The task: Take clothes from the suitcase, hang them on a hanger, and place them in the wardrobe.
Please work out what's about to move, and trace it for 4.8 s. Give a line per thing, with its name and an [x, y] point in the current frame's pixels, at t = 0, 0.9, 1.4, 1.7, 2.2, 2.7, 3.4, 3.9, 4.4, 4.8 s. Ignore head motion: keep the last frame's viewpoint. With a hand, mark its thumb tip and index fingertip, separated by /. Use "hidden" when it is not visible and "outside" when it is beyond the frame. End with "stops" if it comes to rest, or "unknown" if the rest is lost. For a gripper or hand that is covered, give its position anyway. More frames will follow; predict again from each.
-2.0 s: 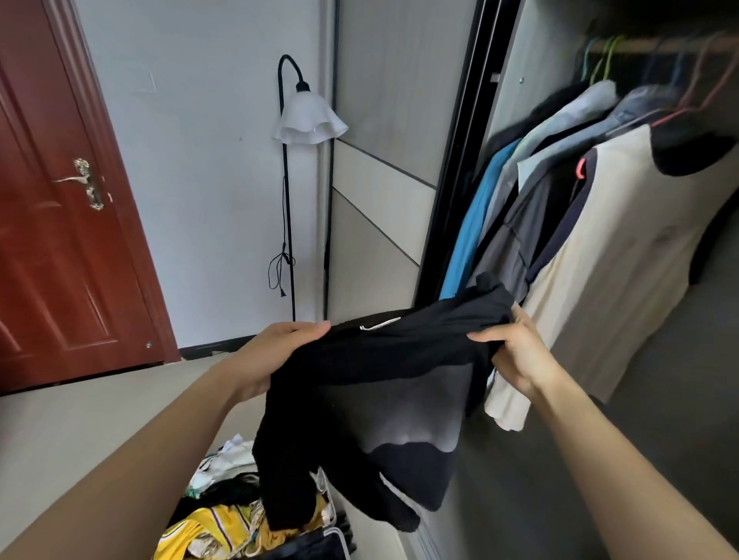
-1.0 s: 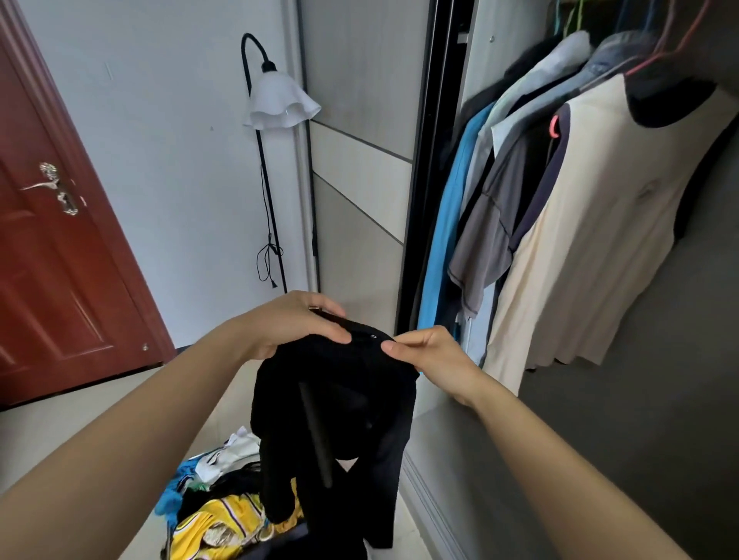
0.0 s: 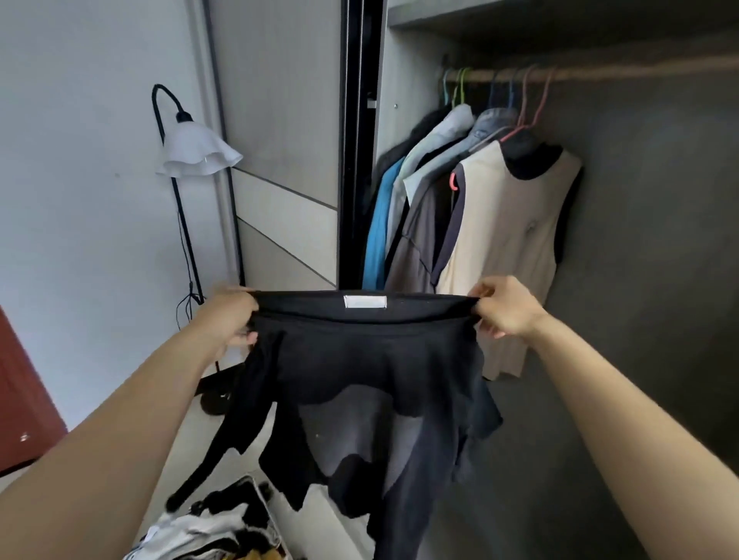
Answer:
black T-shirt with gray print: [364, 410] [539, 322] [483, 302] [460, 304] [448, 331] [414, 392] [409, 388] [424, 403] [424, 397] [417, 388]
blue hanger: hidden outside outside outside [632, 268] [530, 227] [457, 292] [443, 286] [451, 260] [435, 242]
left hand: [247, 322]/[268, 317] [516, 194]/[514, 201] [517, 218]/[520, 219] [483, 222]/[477, 239] [478, 247]/[484, 246] [428, 274]/[393, 283] [299, 283]/[317, 279] [335, 293]/[341, 290] [378, 274]/[372, 287] [359, 263]/[357, 277]
right hand: [485, 317]/[475, 321] [715, 190]/[725, 190] outside outside [628, 200]/[622, 238] [557, 233]/[574, 256] [457, 290]/[487, 298] [431, 277]/[462, 281] [438, 263]/[451, 276] [484, 293]/[478, 288]

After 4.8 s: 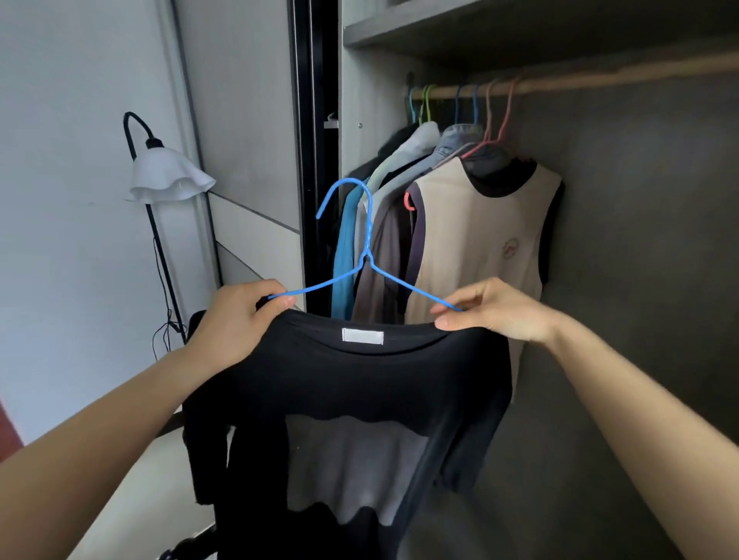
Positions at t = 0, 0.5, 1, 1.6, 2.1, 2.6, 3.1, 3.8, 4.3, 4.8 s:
black T-shirt with gray print: [352, 445] [439, 459] [628, 360] [579, 207] [528, 208] [487, 200] [315, 345] stops
blue hanger: [366, 271] [369, 328] [563, 198] [630, 61] [538, 115] [505, 110] [412, 162] stops
left hand: [294, 295]/[291, 311] [338, 366]/[322, 382] [541, 269]/[536, 268] [488, 156]/[505, 189] [457, 207]/[441, 221] [414, 216]/[418, 208] [266, 395]/[281, 388] outside outside outside
right hand: [437, 326]/[432, 320] [417, 368]/[426, 374] [555, 190]/[559, 210] [529, 134]/[540, 149] [477, 156]/[490, 176] [460, 159]/[475, 165] [327, 347]/[337, 334] outside outside outside

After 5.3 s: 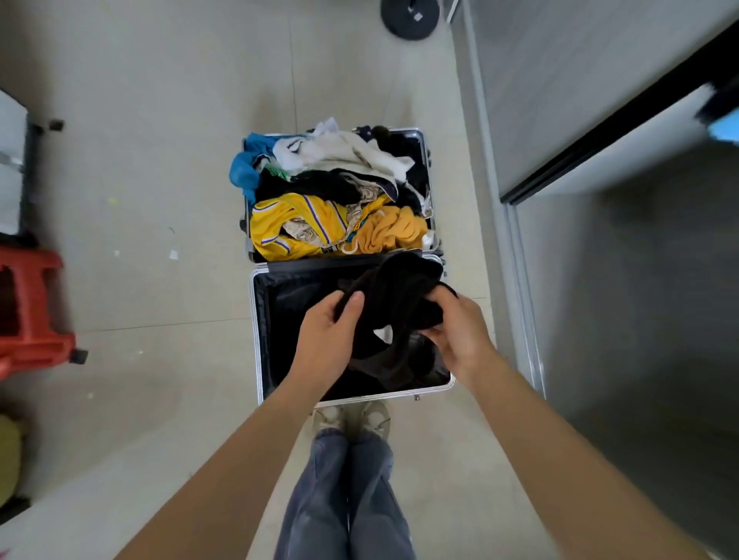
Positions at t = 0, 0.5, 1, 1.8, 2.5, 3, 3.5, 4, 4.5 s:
plain black shirt with white tag: [393, 312] outside hidden hidden hidden hidden hidden hidden hidden
right hand: [422, 295]/[411, 290] outside/[717, 98] unknown

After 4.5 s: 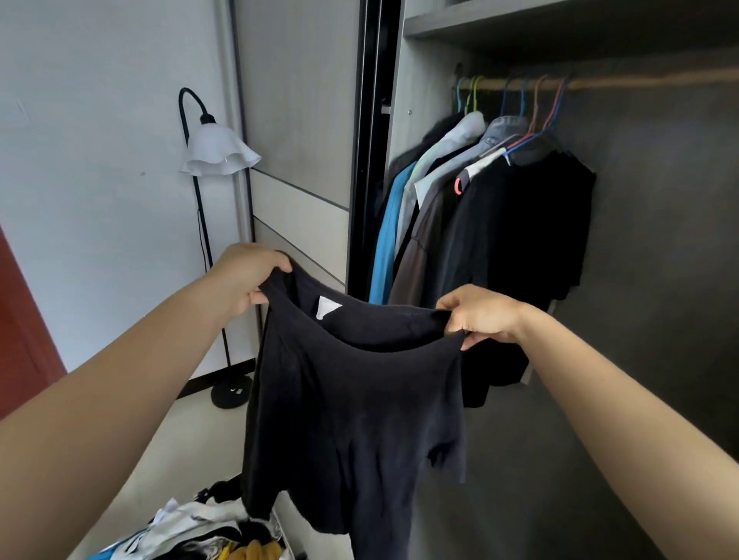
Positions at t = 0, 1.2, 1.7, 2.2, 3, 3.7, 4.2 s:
plain black shirt with white tag: [358, 416] [483, 308] [510, 304] [493, 297] [402, 390] [353, 436] [391, 429]
lime green hanger: hidden outside outside outside [540, 234] [396, 322] [390, 322]
left hand: [286, 272]/[289, 263] [488, 176]/[494, 165] [515, 181]/[507, 169] [520, 192]/[519, 184] [417, 252]/[423, 245] [276, 271]/[280, 269] [255, 331]/[274, 325]
right hand: [453, 340]/[442, 332] [656, 221]/[648, 229] outside outside [567, 210]/[562, 237] [398, 303]/[406, 345] [373, 311]/[393, 340]

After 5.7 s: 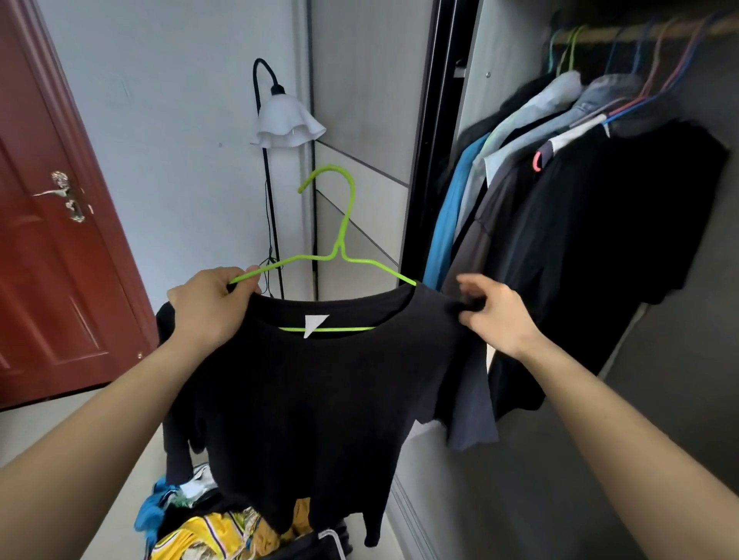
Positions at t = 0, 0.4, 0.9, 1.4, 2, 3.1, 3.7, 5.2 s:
plain black shirt with white tag: [323, 404] [320, 414] [426, 443] [700, 468] [643, 269] [588, 244] [634, 241] [634, 241]
lime green hanger: [338, 266] [350, 270] [461, 328] [684, 243] outside [667, 101] stops
left hand: [252, 259]/[255, 291] [262, 273]/[279, 277] [387, 303]/[396, 316] [600, 277]/[592, 246] [594, 149]/[602, 113] [550, 169]/[572, 145] [352, 337]/[361, 317] outside
right hand: [462, 317]/[455, 288] [410, 284]/[427, 305] [485, 342]/[469, 345] [678, 227]/[672, 256] outside [667, 89]/[661, 116] [411, 312]/[425, 293] outside

